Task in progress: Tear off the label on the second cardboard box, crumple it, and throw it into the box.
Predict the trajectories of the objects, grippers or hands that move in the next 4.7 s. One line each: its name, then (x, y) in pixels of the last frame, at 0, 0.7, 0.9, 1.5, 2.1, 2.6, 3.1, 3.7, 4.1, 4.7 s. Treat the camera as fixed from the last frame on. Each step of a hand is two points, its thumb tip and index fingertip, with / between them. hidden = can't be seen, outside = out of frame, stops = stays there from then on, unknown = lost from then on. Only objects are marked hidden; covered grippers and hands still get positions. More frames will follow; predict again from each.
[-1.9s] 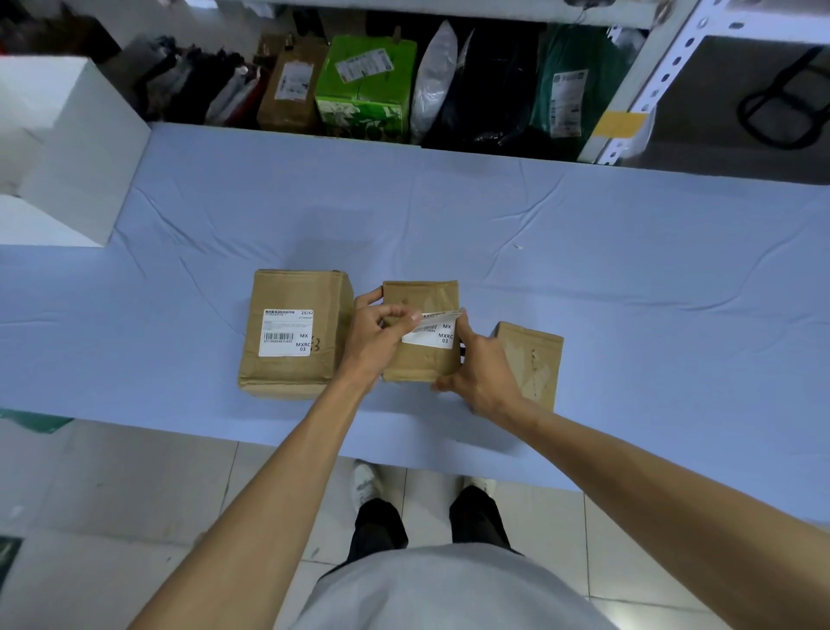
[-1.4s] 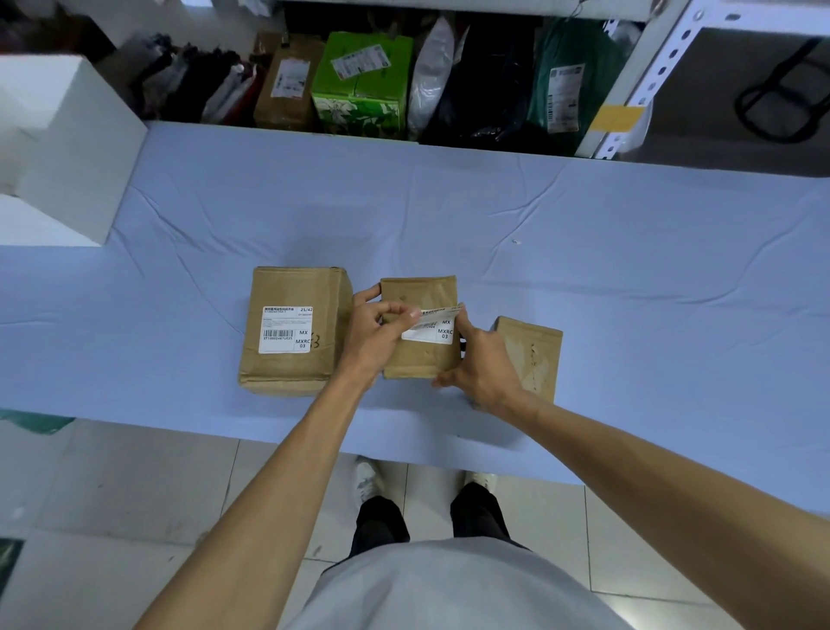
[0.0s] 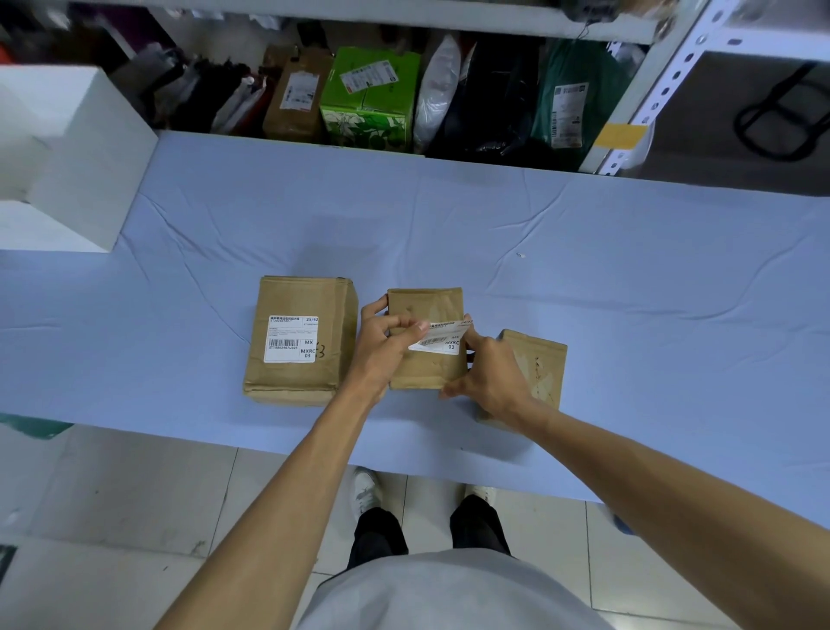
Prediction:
white barcode shipping label: (440, 336) (442, 337) (446, 338) (441, 333) (428, 313) (397, 262) (380, 289) (388, 277) hidden hidden
left hand: (425, 322)/(424, 324) (424, 321)/(425, 326) (424, 321)/(426, 325) (425, 320)/(416, 318) (416, 314)/(399, 296) (417, 335)/(418, 287) (432, 372)/(419, 325) (433, 384)/(415, 329) (429, 378)/(414, 324) (421, 363)/(416, 318)
right hand: (438, 399)/(453, 332) (439, 401)/(449, 334) (441, 399)/(450, 338) (439, 397)/(454, 325) (439, 396)/(462, 322) (437, 398)/(458, 321) (440, 396)/(456, 329) (429, 395)/(469, 301) (421, 375)/(455, 315) (435, 384)/(460, 319)

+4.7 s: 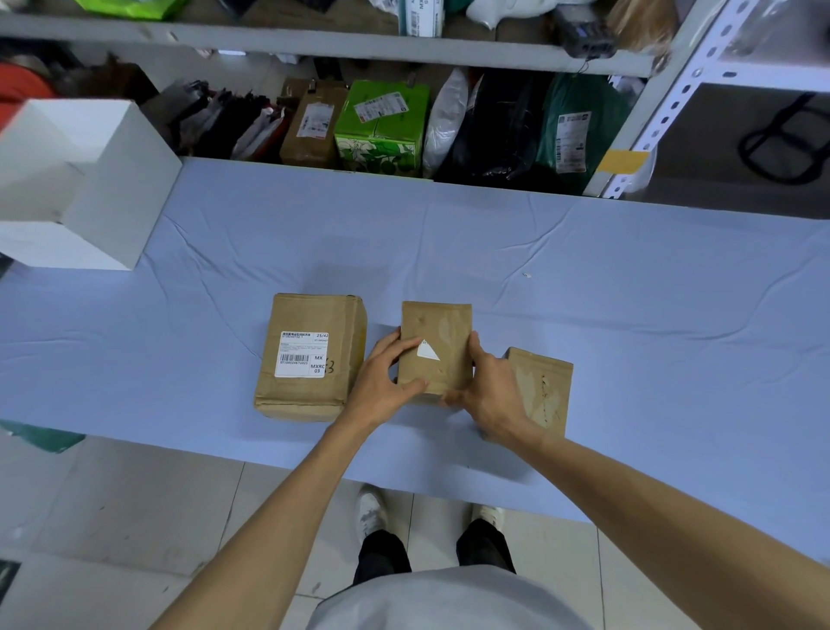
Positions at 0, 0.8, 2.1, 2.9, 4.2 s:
left hand: (428, 379)/(423, 335) (412, 381)/(422, 335) (412, 380)/(422, 335) (414, 371)/(421, 336) (418, 371)/(426, 353)

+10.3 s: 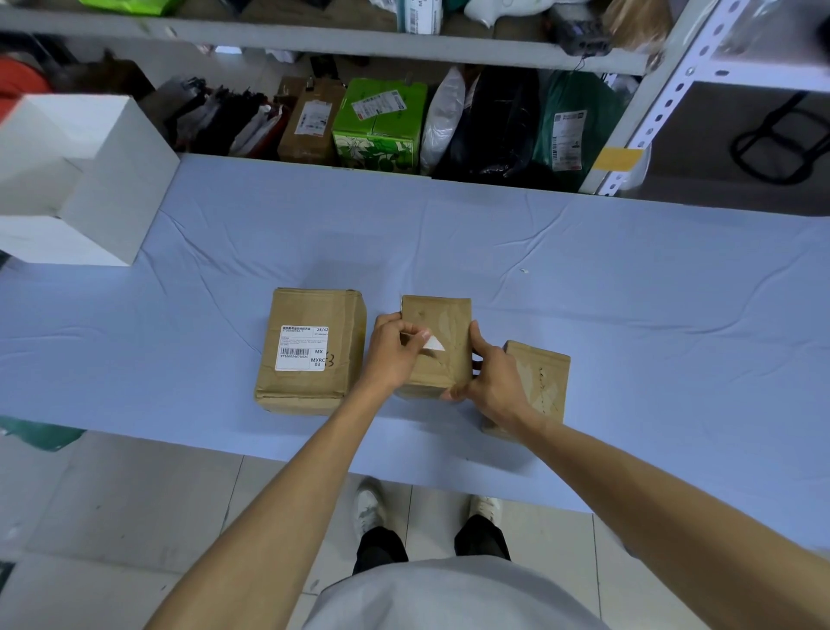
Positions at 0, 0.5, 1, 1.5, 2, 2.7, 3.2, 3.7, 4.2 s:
white barcode shipping label: hidden (396, 305) (398, 309) (402, 305) (403, 302) (401, 315) (391, 306) (409, 291) (418, 298)
left hand: (428, 332)/(426, 338) (401, 318)/(403, 323) (405, 330)/(403, 332) (425, 359)/(406, 321) (424, 368)/(404, 322) (412, 376)/(396, 326) (401, 339)/(385, 312) (394, 292)/(385, 294) (405, 299)/(406, 287)
right hand: (444, 401)/(473, 323) (422, 382)/(486, 311) (436, 355)/(469, 318) (438, 342)/(470, 325) (428, 352)/(463, 325) (447, 329)/(469, 321) (447, 337)/(473, 314) (428, 307)/(429, 283) (429, 305)/(431, 290)

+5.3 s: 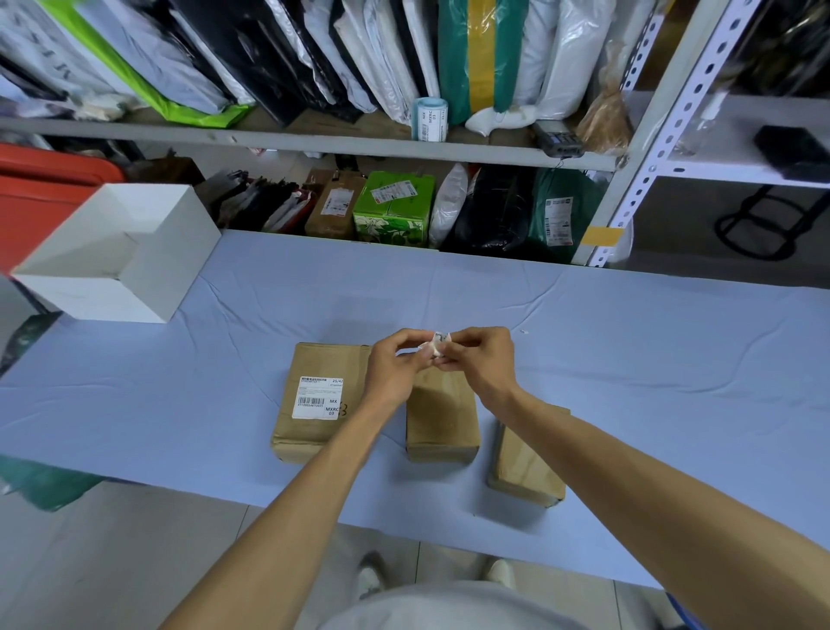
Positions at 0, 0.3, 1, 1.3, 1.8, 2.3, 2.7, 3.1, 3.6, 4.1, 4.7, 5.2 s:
white barcode shipping label: (440, 346) (431, 349) (422, 342) (427, 345) (427, 341) (436, 338) (436, 334) (416, 336) (377, 330) (307, 359) (142, 370) (83, 313)
left hand: (433, 348)/(434, 339) (427, 345)/(425, 341) (416, 341)/(419, 345) (428, 350)/(427, 342) (420, 341)/(426, 331) (434, 341)/(436, 333) (434, 333)/(436, 330) (415, 336)/(410, 340) (371, 333)/(374, 334) (303, 366)/(305, 369) (125, 385)/(119, 377) (66, 335)/(61, 330)
right hand: (441, 346)/(440, 346) (436, 347)/(438, 351) (423, 345)/(428, 345) (430, 344)/(430, 345) (430, 343)/(426, 334) (443, 334)/(440, 338) (444, 330)/(448, 332) (421, 339)/(412, 338) (379, 332)/(383, 329) (308, 364)/(305, 356) (139, 376)/(145, 367) (84, 319)/(81, 312)

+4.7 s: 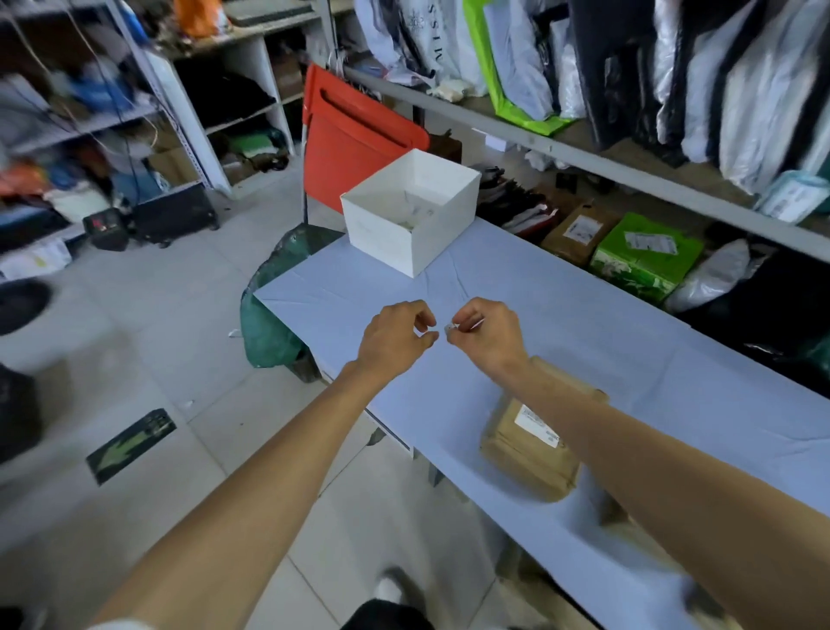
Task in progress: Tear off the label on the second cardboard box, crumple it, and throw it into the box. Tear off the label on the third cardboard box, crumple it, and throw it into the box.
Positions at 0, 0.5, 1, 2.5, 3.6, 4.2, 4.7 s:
white barcode shipping label: (451, 327) (410, 256) hidden hidden hidden hidden hidden
left hand: (435, 332)/(430, 323) (390, 267)/(386, 262) (378, 186)/(378, 184) (549, 315)/(548, 308) (529, 372)/(533, 371) (518, 414)/(530, 384) (517, 421)/(532, 385)
right hand: (448, 331)/(454, 326) (409, 261)/(409, 255) (421, 167)/(423, 158) (576, 331)/(582, 316) (574, 400)/(586, 387) (551, 437)/(604, 397) (532, 455)/(608, 396)

